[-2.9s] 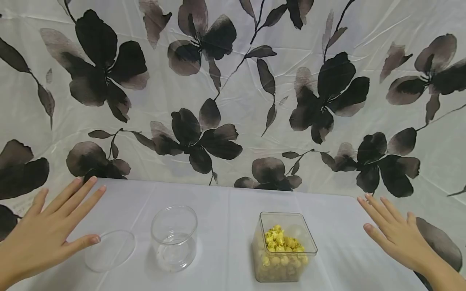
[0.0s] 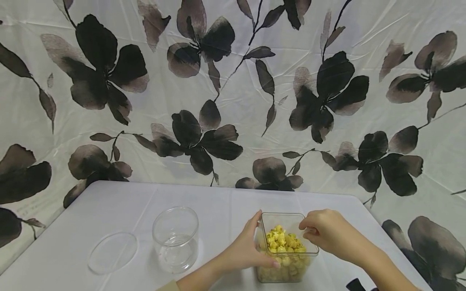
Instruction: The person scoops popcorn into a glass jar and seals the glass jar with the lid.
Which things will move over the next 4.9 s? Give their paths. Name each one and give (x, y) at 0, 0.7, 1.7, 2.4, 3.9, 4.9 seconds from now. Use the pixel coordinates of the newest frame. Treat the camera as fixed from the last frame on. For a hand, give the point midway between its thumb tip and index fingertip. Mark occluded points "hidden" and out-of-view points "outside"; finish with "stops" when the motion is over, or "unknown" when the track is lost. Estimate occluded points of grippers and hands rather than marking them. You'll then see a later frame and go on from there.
translucent plastic scoop: (297, 247) (294, 243) (294, 240) (294, 239) (291, 238) (289, 238)
right hand: (295, 232) (300, 225) (300, 220) (294, 221) stops

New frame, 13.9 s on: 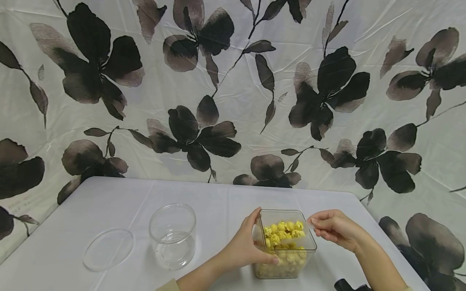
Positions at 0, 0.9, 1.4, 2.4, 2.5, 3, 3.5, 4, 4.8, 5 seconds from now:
translucent plastic scoop: (287, 232) (289, 230) (287, 228) (289, 225) (290, 225) (294, 222) (294, 221) (295, 220) (295, 213) (294, 212)
left hand: (262, 227) (263, 228) (262, 229) (262, 228) (262, 228) (262, 228) (262, 227) (259, 226) (239, 215) (228, 209)
right hand: (301, 222) (304, 221) (302, 220) (307, 217) (307, 216) (311, 217) (310, 217) (311, 215) (313, 210) (312, 208)

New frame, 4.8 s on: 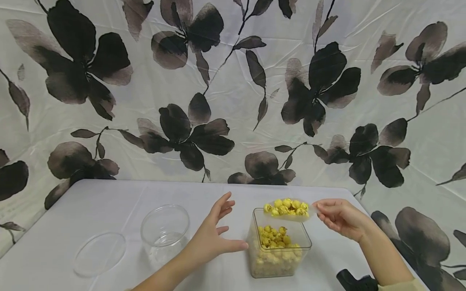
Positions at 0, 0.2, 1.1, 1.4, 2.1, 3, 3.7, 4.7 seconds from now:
translucent plastic scoop: (288, 210) (288, 209) (272, 200) (262, 201) (238, 204) (212, 207) (196, 213) (186, 213)
left hand: (233, 214) (221, 209) (158, 210) (154, 216) (156, 225) stops
right hand: (306, 207) (306, 205) (291, 197) (281, 196) (258, 196) (232, 198) (217, 201) (203, 197)

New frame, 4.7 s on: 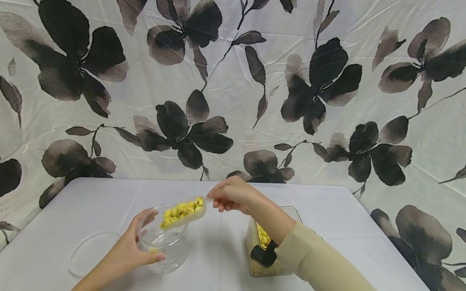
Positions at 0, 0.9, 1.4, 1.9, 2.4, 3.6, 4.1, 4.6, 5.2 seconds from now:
translucent plastic scoop: (184, 213) (182, 210) (193, 199) (200, 196) (214, 193) (261, 192) (277, 197) (283, 206) (283, 219)
left hand: (155, 228) (155, 227) (153, 225) (151, 224) (152, 219) (192, 214) (216, 217) (235, 222) (248, 228)
right hand: (201, 197) (196, 194) (211, 187) (220, 186) (233, 185) (279, 187) (294, 190) (300, 195) (286, 205)

